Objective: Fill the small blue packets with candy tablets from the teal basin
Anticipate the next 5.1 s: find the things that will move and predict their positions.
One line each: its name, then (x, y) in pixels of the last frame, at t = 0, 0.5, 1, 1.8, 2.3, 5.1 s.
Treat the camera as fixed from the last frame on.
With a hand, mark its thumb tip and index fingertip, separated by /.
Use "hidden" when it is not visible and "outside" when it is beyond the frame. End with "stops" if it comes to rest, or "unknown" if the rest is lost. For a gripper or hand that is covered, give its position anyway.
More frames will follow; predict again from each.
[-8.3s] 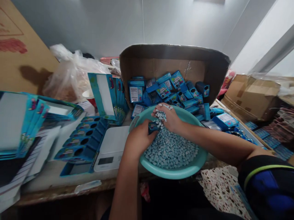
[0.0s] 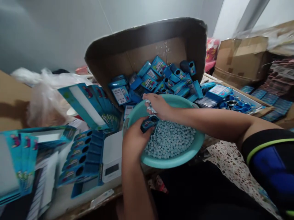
small blue candy packet: (149, 124) (146, 126) (143, 125) (142, 125) (141, 126) (105, 143)
left hand: (152, 127)/(149, 118) (148, 128)/(145, 117) (147, 125)/(141, 116) unknown
right hand: (141, 92)/(144, 99) (140, 101)/(142, 106) (139, 93)/(141, 107) (135, 106)/(134, 114) (133, 107)/(134, 113) (161, 145)/(156, 142)

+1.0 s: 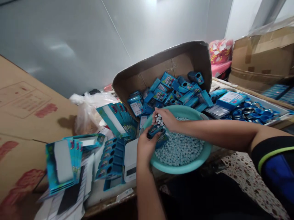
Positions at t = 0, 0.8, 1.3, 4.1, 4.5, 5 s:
small blue candy packet: (157, 133) (156, 133) (155, 133) (129, 147) (129, 147) (122, 144)
right hand: (153, 107)/(154, 118) (150, 120)/(149, 125) (148, 118)/(149, 123) (174, 152)/(170, 148) (180, 165)/(170, 155) (175, 153)/(173, 154)

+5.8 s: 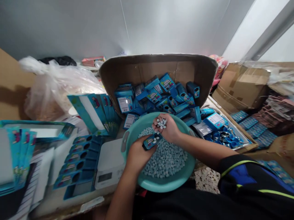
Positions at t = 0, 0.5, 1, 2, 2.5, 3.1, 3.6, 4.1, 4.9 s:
small blue candy packet: (152, 142) (150, 143) (148, 143) (145, 143) (89, 152) (108, 154) (108, 154) (108, 154) (120, 150)
handful of pale blue candy tablets: (161, 123) (156, 133) (156, 134) hidden hidden hidden hidden hidden hidden
left hand: (155, 145)/(154, 136) (155, 146)/(153, 137) (154, 145)/(152, 137) (152, 144)/(149, 136) (101, 149)/(88, 144) (72, 164)/(67, 157) (78, 164)/(73, 157) (78, 164)/(73, 158) (114, 157)/(113, 146)
right hand: (159, 115)/(162, 120) (156, 115)/(154, 128) (161, 124)/(143, 134) (146, 135)/(145, 129) (153, 155)/(149, 149) (161, 166)/(157, 163) (160, 166)/(160, 165) (160, 166)/(162, 165) (160, 166)/(159, 165)

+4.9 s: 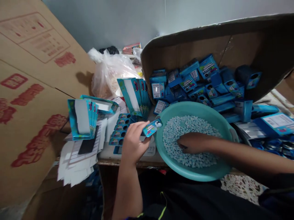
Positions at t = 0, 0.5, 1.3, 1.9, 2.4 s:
small blue candy packet: (152, 128) (136, 128) (138, 130) stops
left hand: (148, 132)/(148, 123) (138, 130)/(132, 124) (137, 129)/(133, 124) (119, 133)/(119, 130) (125, 133)/(121, 129)

